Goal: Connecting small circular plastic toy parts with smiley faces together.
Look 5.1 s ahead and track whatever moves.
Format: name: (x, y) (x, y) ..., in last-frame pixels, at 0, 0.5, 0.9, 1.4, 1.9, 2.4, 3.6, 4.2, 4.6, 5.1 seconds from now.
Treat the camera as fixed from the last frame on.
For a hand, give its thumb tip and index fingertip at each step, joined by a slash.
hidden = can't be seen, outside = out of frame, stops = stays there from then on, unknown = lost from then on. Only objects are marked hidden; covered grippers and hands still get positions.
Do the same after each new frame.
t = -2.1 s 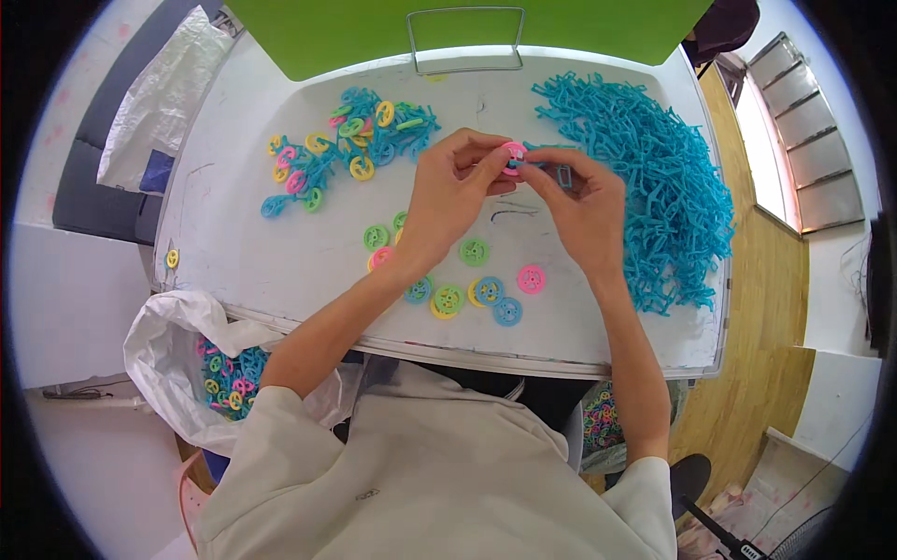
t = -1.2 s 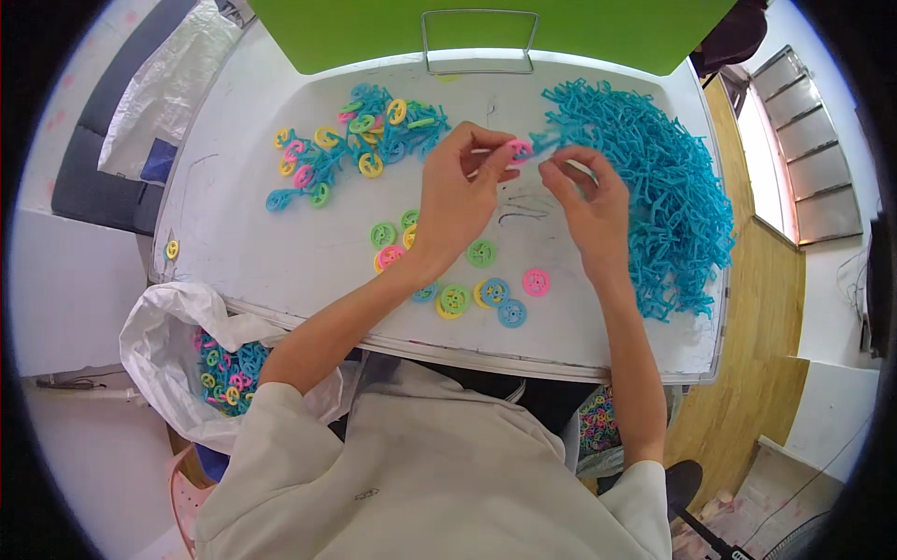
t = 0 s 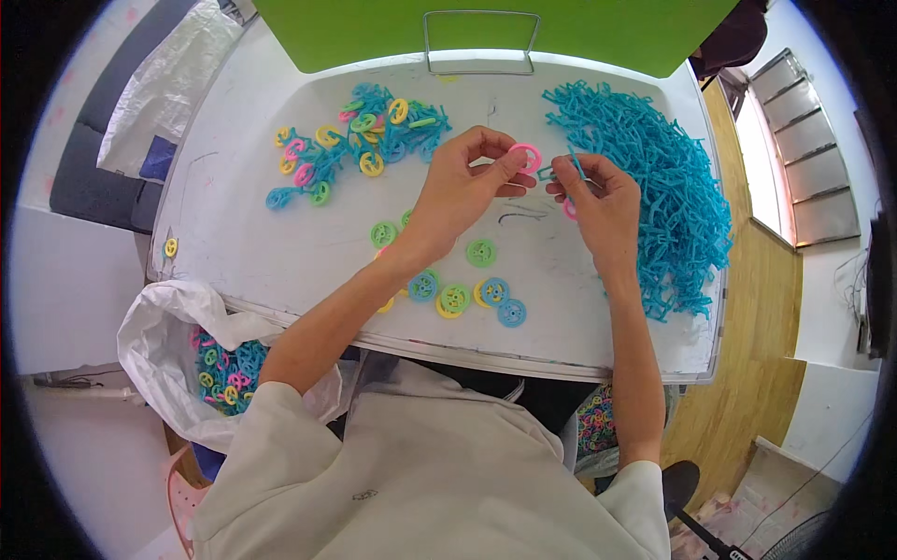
pink smiley wheel: (570, 209) (548, 213) (546, 214) (544, 216) (531, 213) (532, 219) (372, 123) hidden hidden hidden
pink smiley wheel: (524, 158) (514, 168) (514, 167) (512, 171) (524, 165) (522, 161) (362, 76) hidden hidden hidden
teal plastic connector: (569, 169) (553, 182) (550, 180) (551, 185) (542, 180) (541, 188) (379, 91) hidden hidden hidden
green smiley wheel: (481, 253) (481, 253) (481, 253) (481, 253) (481, 253) (481, 253) (481, 253) (504, 224) (511, 168) (508, 176)
teal plastic connector: hidden hidden hidden hidden hidden hidden (585, 197) (559, 180) (544, 181) (539, 181)
left hand: (524, 151)/(519, 152) (514, 160)/(513, 163) (516, 161)/(514, 169) (512, 161)/(508, 166) (513, 157)/(521, 150) (518, 158)/(518, 151) (363, 70)/(363, 61) (500, 237)/(506, 218) (509, 162)/(510, 159) (511, 174)/(521, 174)
right hand: (556, 162)/(556, 162) (538, 177)/(537, 175) (531, 179)/(536, 173) (532, 180)/(534, 178) (535, 181)/(541, 165) (537, 172)/(538, 170) (591, 213)/(600, 185) (562, 191)/(564, 173) (543, 191)/(541, 174) (539, 190)/(541, 176)

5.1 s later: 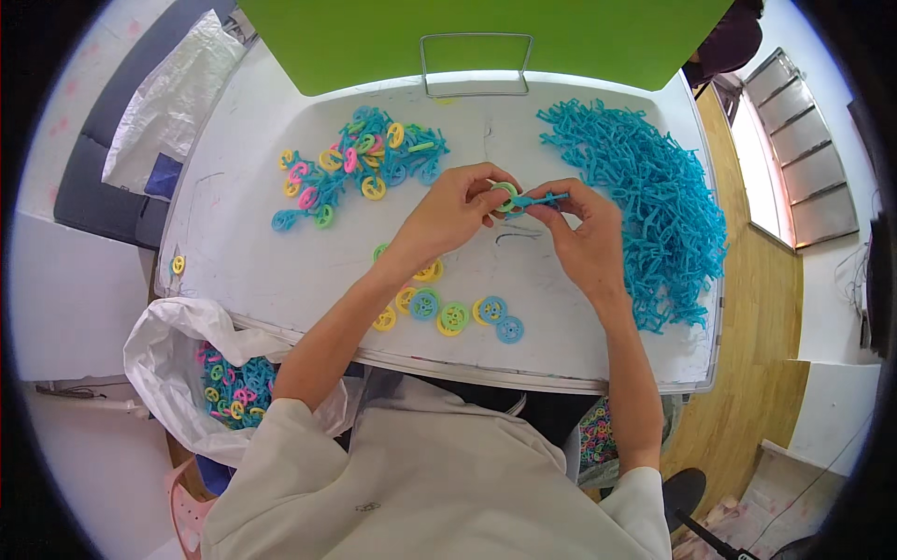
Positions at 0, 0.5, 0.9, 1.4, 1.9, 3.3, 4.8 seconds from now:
green smiley wheel: (505, 197) (506, 203) (514, 186) (510, 193) (515, 196) (515, 177) (550, 229)
green smiley wheel: (411, 241) (411, 241) (411, 241) (411, 241) (411, 241) (411, 241) (442, 249)
teal plastic connector: (534, 202) (536, 205) (548, 181) (541, 197) (541, 198) (558, 173) (545, 198)
left hand: (508, 195)/(517, 194) (496, 201)/(507, 194) (506, 185)/(508, 180) (503, 179)/(517, 176) (505, 186)/(518, 182) (520, 190)/(516, 173) (455, 248)/(453, 226)
right hand: (534, 210)/(537, 196) (536, 213)/(536, 204) (539, 198)/(543, 177) (528, 207)/(530, 182) (533, 203)/(528, 189) (556, 179)/(550, 167) (542, 186)/(531, 182)

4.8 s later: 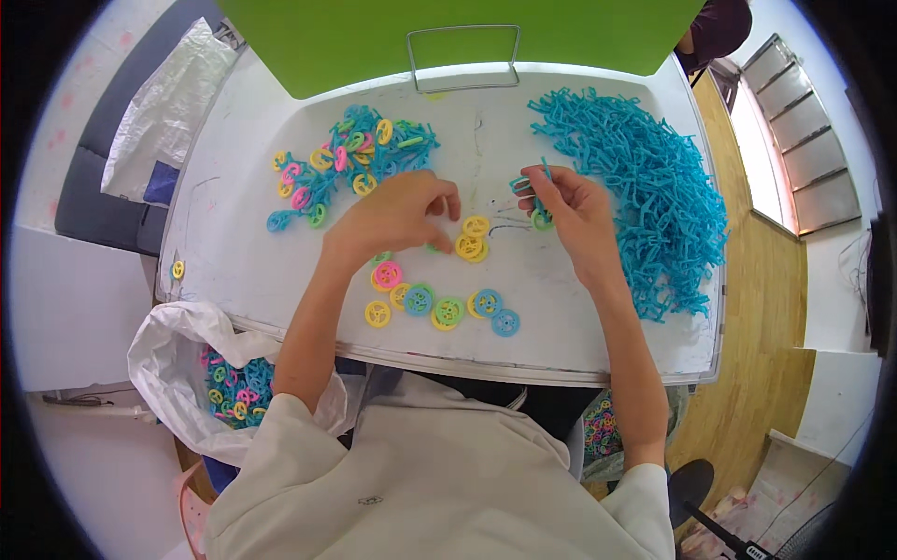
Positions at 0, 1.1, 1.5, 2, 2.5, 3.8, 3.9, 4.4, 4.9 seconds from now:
green smiley wheel: (541, 218) (525, 219) (526, 232) (531, 223) (529, 221) (520, 234) (516, 232) (514, 220) hidden
green smiley wheel: (433, 244) (492, 185) (498, 182) (511, 178) (503, 190) (502, 182) (500, 181) (498, 176) (388, 111)
teal plastic connector: (535, 188) (530, 193) (533, 196) (539, 190) (535, 192) (529, 192) (527, 194) (522, 192) (402, 127)
left hand: (447, 242)/(444, 220) (494, 182)/(492, 183) (493, 179)/(488, 174) (501, 179)/(508, 165) (495, 172)/(507, 161) (491, 175)/(503, 166) (488, 174)/(501, 165) (488, 170)/(499, 159) (375, 109)/(386, 94)
right hand: (532, 175)/(521, 172) (511, 193)/(513, 189) (517, 188)/(512, 185) (530, 181)/(528, 177) (524, 193)/(520, 188) (512, 183)/(513, 185) (511, 182)/(512, 183) (514, 189)/(518, 174) (586, 186)/(576, 154)

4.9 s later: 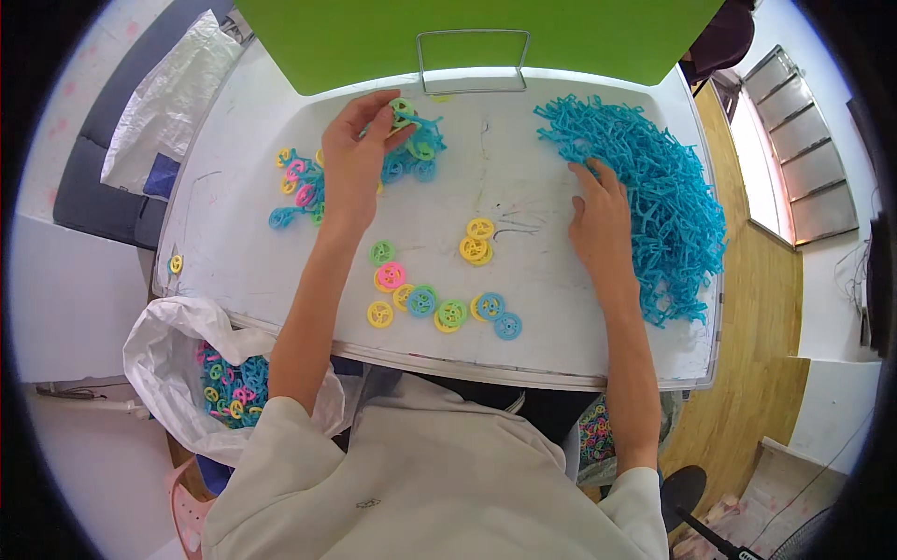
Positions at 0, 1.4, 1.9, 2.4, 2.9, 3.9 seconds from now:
green smiley wheel: (401, 112) (402, 137) stops
teal plastic connector: (413, 129) (418, 151) stops
yellow smiley wheel: (479, 230) (492, 187) (502, 180) (494, 199) (502, 178) (505, 178)
teal plastic connector: hidden (556, 178) (536, 197) (528, 205) (529, 190) (538, 187)
left hand: (389, 109)/(400, 95) (500, 188)/(490, 185) (496, 166)/(501, 173) (500, 195)/(492, 196) (497, 171)/(506, 167) (496, 170)/(503, 167)
right hand: (591, 194)/(583, 162) (558, 198)/(560, 167) (531, 201)/(533, 184) (537, 213)/(523, 198) (525, 199)/(526, 172) (528, 194)/(535, 170)

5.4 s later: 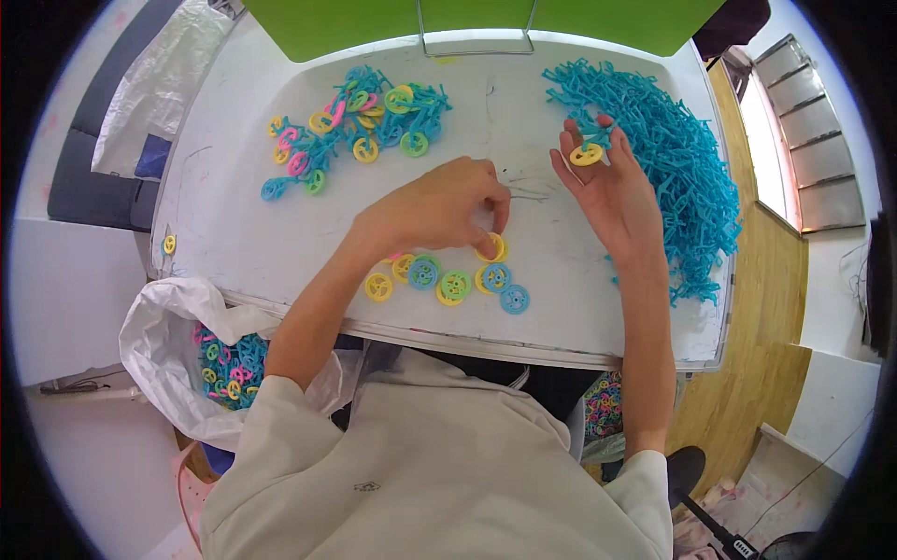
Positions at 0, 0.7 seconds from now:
yellow smiley wheel: (586, 154) (593, 176)
yellow smiley wheel: (489, 246) (500, 127)
yellow smiley wheel: (492, 251) (535, 155)
teal plastic connector: (593, 134) (580, 148)
left hand: (491, 235)/(499, 206) (505, 119)/(501, 126)
right hand: (618, 133)/(600, 121) (561, 136)/(559, 132)

